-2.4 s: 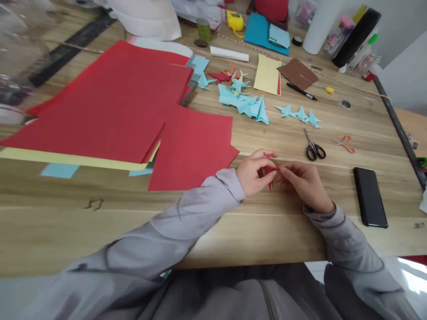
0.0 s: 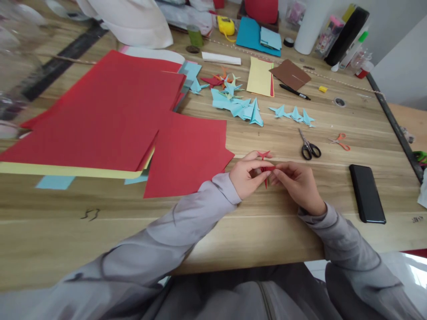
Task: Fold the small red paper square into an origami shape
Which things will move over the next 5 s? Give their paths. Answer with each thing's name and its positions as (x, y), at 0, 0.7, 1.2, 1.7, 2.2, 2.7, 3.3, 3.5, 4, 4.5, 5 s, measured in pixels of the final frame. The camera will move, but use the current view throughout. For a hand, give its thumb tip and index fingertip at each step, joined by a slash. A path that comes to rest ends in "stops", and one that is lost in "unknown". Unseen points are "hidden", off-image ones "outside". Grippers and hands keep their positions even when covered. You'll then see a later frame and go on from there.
left hand: (270, 172)/(275, 168) (270, 172)/(274, 170) (269, 171)/(276, 171) (270, 173)/(276, 171) (271, 176)/(275, 174) (272, 170)/(272, 175) (270, 168)/(271, 174) (271, 170)/(271, 176) (270, 169)/(271, 174) (271, 167)/(275, 171) (266, 166)/(272, 168)
right hand: (272, 171)/(272, 173) (274, 173)/(276, 176) (276, 171)/(272, 179) (275, 171)/(275, 178) (273, 174)/(273, 181) (273, 173)/(270, 179) (272, 175)/(267, 176) (272, 174)/(267, 177) (272, 174)/(268, 175) (270, 175)/(271, 168) (265, 180)/(269, 183)

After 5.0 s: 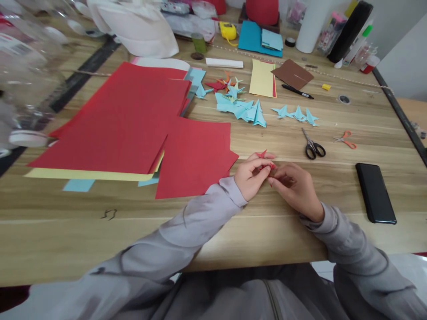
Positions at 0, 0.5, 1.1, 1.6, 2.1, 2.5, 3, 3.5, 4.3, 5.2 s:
small red origami crane: (270, 166) (275, 169) (278, 171) (277, 171) (277, 175) (278, 173) (278, 175) (270, 166) (273, 169) (269, 169)
left hand: (270, 166)/(276, 168) (273, 166)/(276, 166) (275, 167)/(276, 170) (272, 164)/(276, 172) (277, 171)/(274, 172) (276, 169)/(274, 171) (279, 179)/(277, 161) (278, 166)/(268, 156) (274, 172)/(279, 156) (277, 175)/(277, 171)
right hand: (269, 180)/(273, 183) (281, 167)/(282, 168) (281, 165)/(283, 165) (284, 165)/(285, 165) (284, 168)/(284, 168) (283, 167)/(285, 166) (282, 169)/(282, 168) (280, 175)/(280, 173) (281, 174)/(282, 178) (279, 175)/(278, 177)

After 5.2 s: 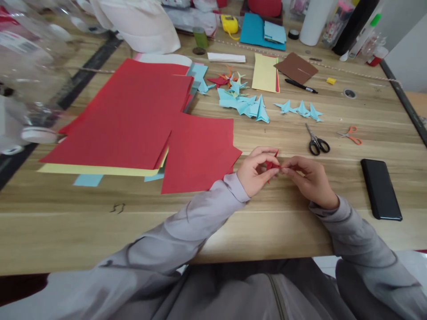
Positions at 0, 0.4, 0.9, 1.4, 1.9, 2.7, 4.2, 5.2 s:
left hand: (280, 170)/(280, 167) (279, 169)/(280, 170) (279, 172)/(285, 169) (278, 170)/(283, 170) (275, 166)/(280, 168) (276, 166)/(280, 166) (281, 177)/(283, 155) (282, 168)/(276, 155)
right hand: (282, 170)/(281, 172) (281, 170)/(283, 170) (282, 170)/(286, 170) (282, 170)/(287, 167) (284, 165)/(282, 167) (285, 162)/(285, 171) (279, 177)/(283, 178) (276, 176)/(279, 175)

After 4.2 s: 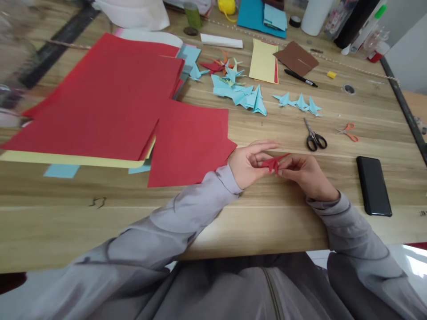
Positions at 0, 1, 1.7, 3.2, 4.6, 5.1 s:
small red origami crane: (273, 164) (271, 158) (271, 158) (268, 156) (272, 159) (273, 161)
left hand: (277, 173)/(281, 149) (278, 163)/(273, 149) (278, 164)/(273, 152) (277, 155)/(272, 152) (276, 163)/(277, 160) (276, 164)/(272, 160)
right hand: (275, 173)/(279, 174) (272, 171)/(276, 171) (274, 170)/(277, 173) (264, 171)/(264, 174) (279, 162)/(275, 165) (284, 164)/(276, 164)

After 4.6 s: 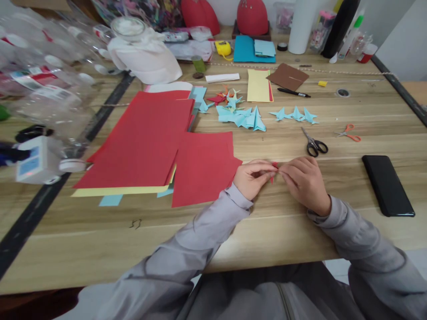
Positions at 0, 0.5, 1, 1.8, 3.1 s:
right hand: (281, 171)/(278, 174) (285, 172)/(278, 174) (287, 166)/(284, 165) (293, 158)/(286, 158) (283, 170)/(280, 174)

